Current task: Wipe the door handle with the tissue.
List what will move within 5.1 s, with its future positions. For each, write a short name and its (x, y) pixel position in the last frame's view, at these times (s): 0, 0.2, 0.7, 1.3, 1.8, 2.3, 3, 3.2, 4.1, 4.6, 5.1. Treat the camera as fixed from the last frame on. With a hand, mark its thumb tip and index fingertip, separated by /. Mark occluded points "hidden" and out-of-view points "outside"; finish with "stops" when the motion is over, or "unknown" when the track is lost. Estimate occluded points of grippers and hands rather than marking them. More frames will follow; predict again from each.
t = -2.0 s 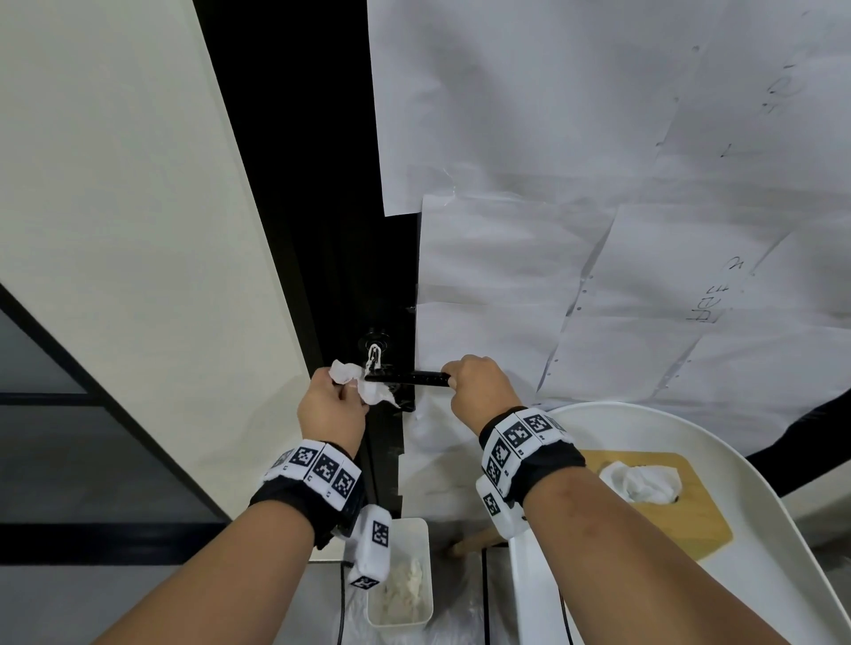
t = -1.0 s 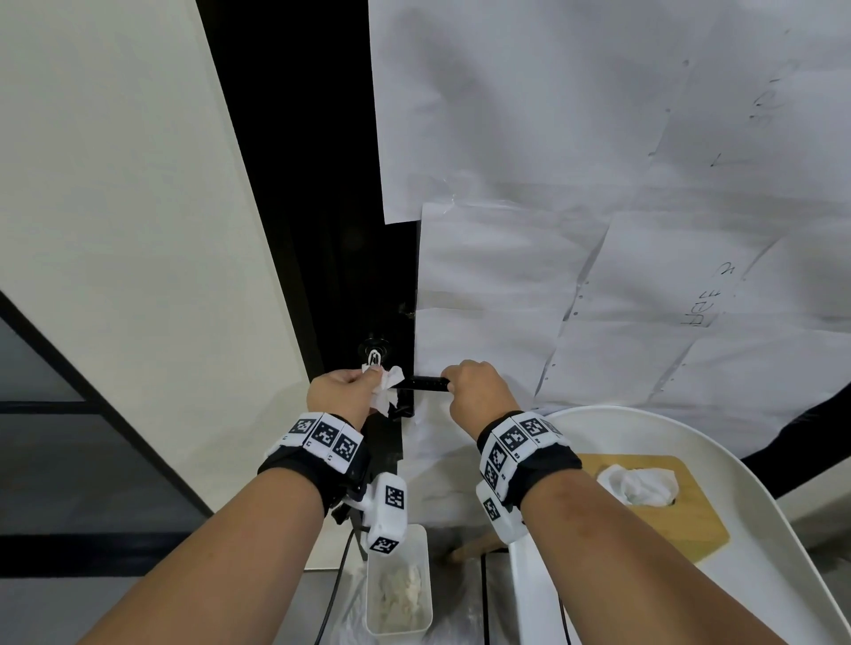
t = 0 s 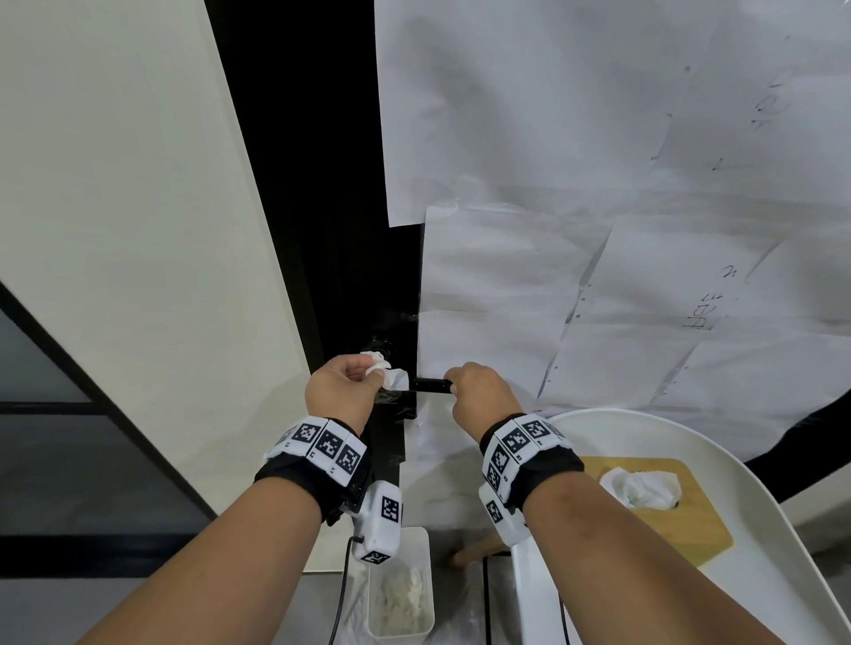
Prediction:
crumpled white tissue: (386, 374) (388, 369) (385, 364) (374, 362) (382, 376) (360, 358) (377, 365) (377, 367) (390, 357) (374, 357) (360, 396)
left hand: (378, 367)/(373, 359) (389, 363)/(370, 361) (383, 364)/(375, 365) (366, 360)/(363, 346) (363, 375)/(383, 368) (341, 356)/(342, 341) (368, 369)/(372, 354) (374, 376)/(377, 356) (362, 363)/(386, 354) (353, 362)/(367, 345) (349, 393)/(362, 387)

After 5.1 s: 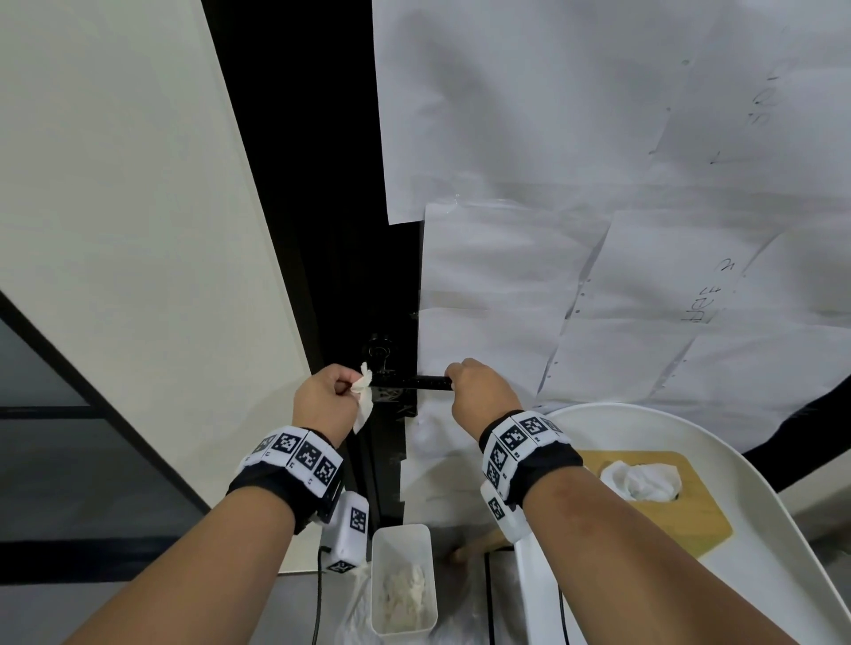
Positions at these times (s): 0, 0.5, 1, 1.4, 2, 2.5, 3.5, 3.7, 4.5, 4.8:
crumpled white tissue: (362, 395) (373, 384) (371, 375) (370, 368) (364, 372) (359, 375) (363, 374) (380, 371) (381, 374) (392, 371)
left hand: (350, 392)/(364, 386) (367, 387)/(376, 373) (375, 376)/(381, 364) (360, 359)/(370, 356) (371, 371)/(382, 368) (337, 377)/(352, 368) (355, 368)/(360, 359) (369, 372)/(379, 367) (374, 367)/(379, 362) (378, 372)/(384, 364)

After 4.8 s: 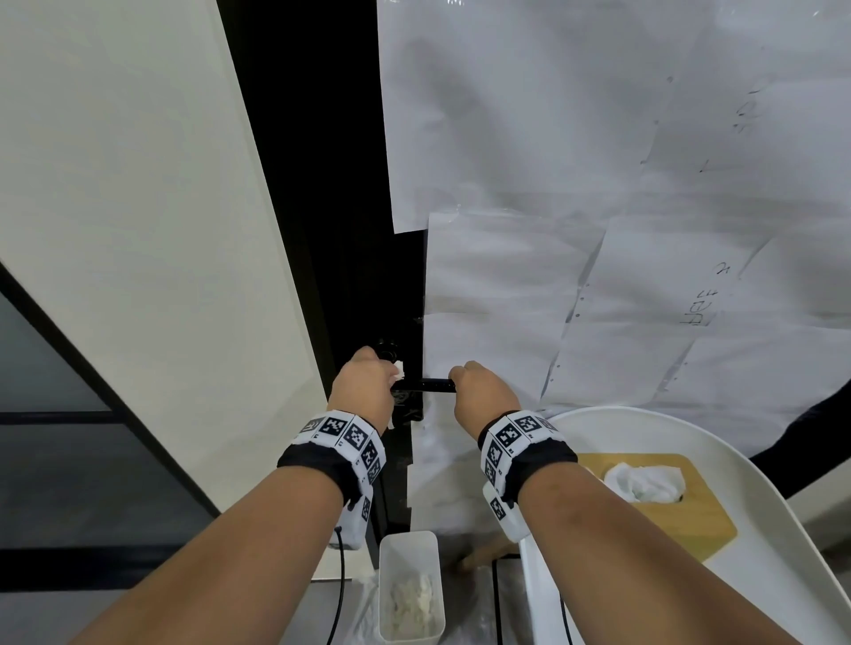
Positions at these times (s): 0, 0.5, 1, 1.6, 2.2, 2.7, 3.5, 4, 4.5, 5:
crumpled white tissue: (398, 374) (372, 384) (387, 376) (385, 380) (382, 367) (391, 370) (396, 368) (406, 384) stops
left hand: (384, 375)/(390, 367) (356, 385)/(368, 383) (379, 374)/(385, 367) (378, 373)/(382, 370) (379, 366)/(375, 367) (383, 385)/(369, 362) (374, 367)/(380, 368) (392, 400)/(385, 369) (402, 410)/(397, 386) (393, 391)/(395, 395)
right hand: (472, 390)/(458, 388) (472, 389)/(458, 388) (474, 390)/(457, 386) (474, 389)/(458, 388) (389, 380)/(394, 373) (423, 357)/(414, 362) (428, 353)/(414, 354) (423, 355)/(416, 354) (433, 343)/(422, 341) (450, 342)/(438, 341)

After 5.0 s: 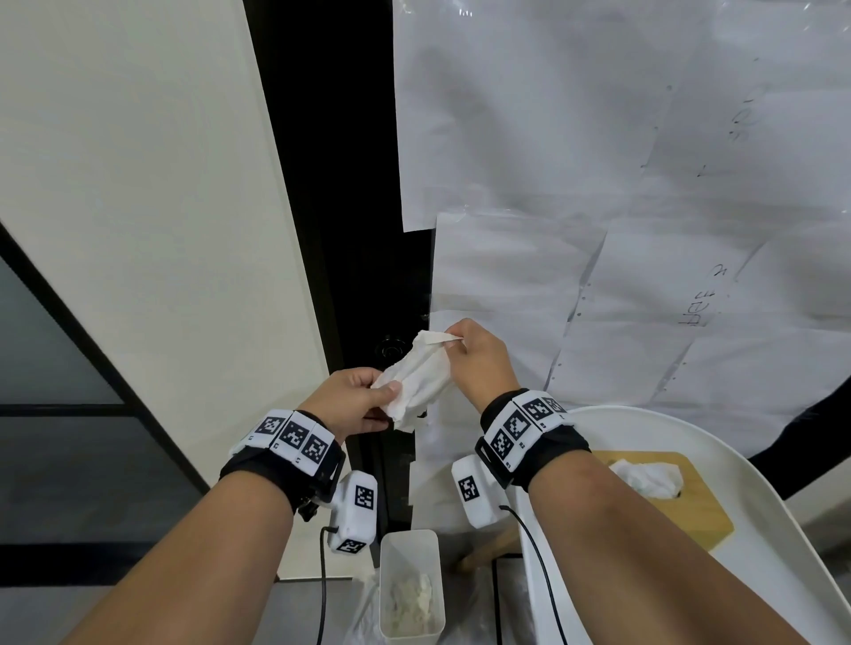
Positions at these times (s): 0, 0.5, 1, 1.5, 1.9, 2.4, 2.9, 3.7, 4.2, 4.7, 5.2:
crumpled white tissue: (418, 378) (408, 374) (432, 351) (423, 379) (402, 377) (444, 378) (464, 380) (432, 403) (441, 374) (433, 375) (417, 373)
left hand: (400, 384)/(402, 389) (380, 361)/(392, 359) (382, 361)/(378, 359) (392, 371)/(387, 345) (390, 375)/(389, 352) (393, 375)/(403, 358) (391, 375)/(387, 349) stops
right hand: (456, 338)/(444, 336) (457, 358)/(435, 353) (456, 337)/(452, 340) (446, 383)/(436, 383) (425, 378)/(417, 384) (471, 381)/(457, 387) (482, 380)/(473, 386) (436, 394)/(429, 400) (470, 389)/(454, 385) (463, 384)/(448, 386) (447, 384)/(433, 387)

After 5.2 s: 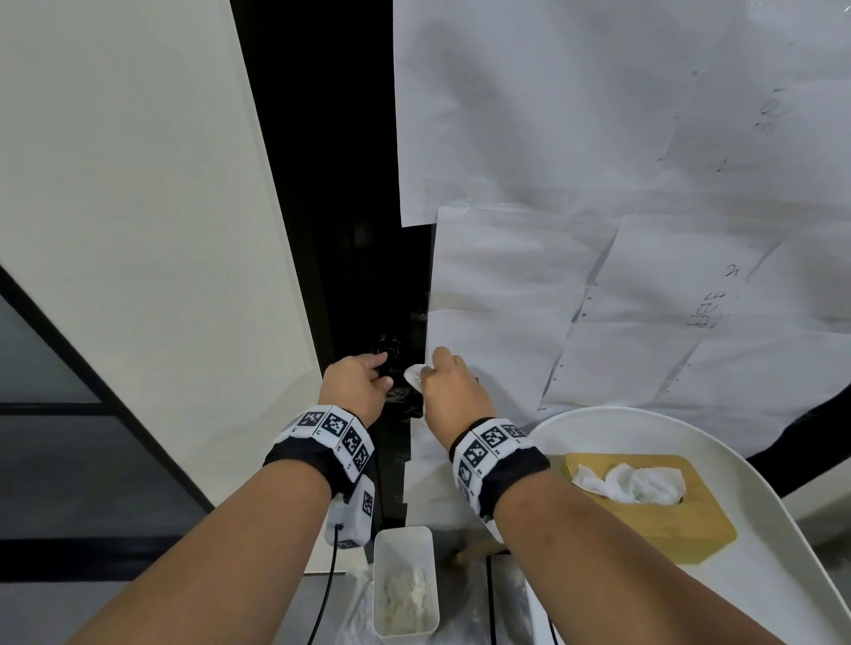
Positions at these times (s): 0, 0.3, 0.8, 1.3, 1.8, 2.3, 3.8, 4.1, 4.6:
crumpled white tissue: (415, 376) (458, 381) (418, 382) (446, 383) (403, 389) (401, 357) (402, 368) (421, 376) (416, 373)
left hand: (387, 376)/(382, 350) (386, 375)/(382, 350) (387, 380)/(392, 350) (438, 387)/(436, 389) (394, 387)/(397, 379) (388, 349)/(385, 361) (396, 360)/(392, 358) (404, 370)/(411, 360) (417, 381)/(408, 376)
right hand: (446, 387)/(432, 390) (489, 391)/(471, 390) (447, 385)/(429, 360) (477, 386)/(462, 383) (477, 389)/(464, 387) (474, 389)/(464, 389) (473, 386)/(464, 385) (453, 370)/(454, 368) (436, 377)/(436, 369)

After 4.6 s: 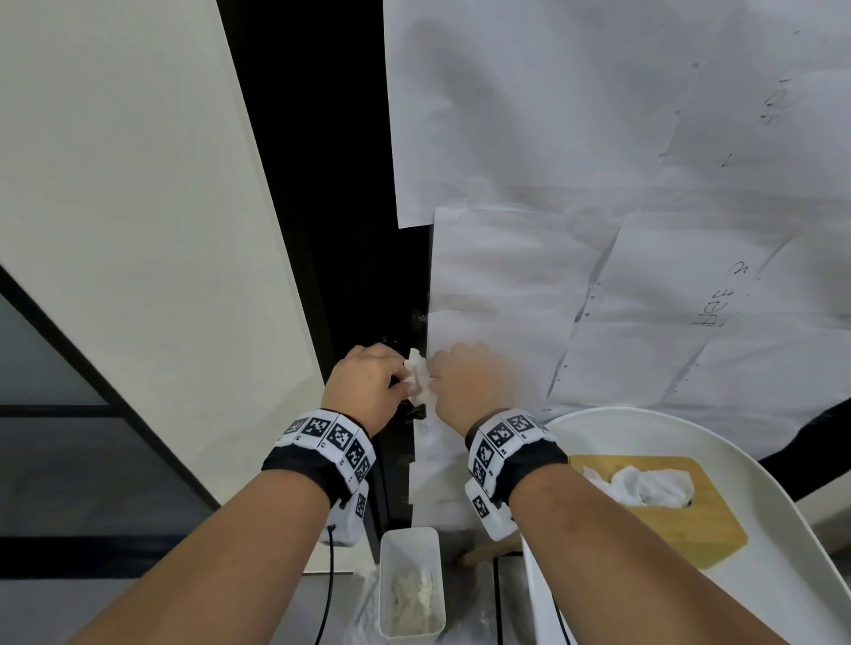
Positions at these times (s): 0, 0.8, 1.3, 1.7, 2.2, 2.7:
crumpled white tissue: (416, 375) (422, 380) (420, 383) (423, 399) (417, 474) (409, 545)
left hand: (417, 383)/(409, 378) (415, 383)/(419, 373) (417, 386)/(418, 384) (425, 408)/(415, 394) (404, 478)/(409, 467) (393, 551)/(400, 543)
right hand: (436, 379)/(436, 371) (443, 374)/(434, 372) (449, 385)/(439, 382) (454, 403)/(447, 402) (435, 475)/(426, 471) (425, 548)/(416, 541)

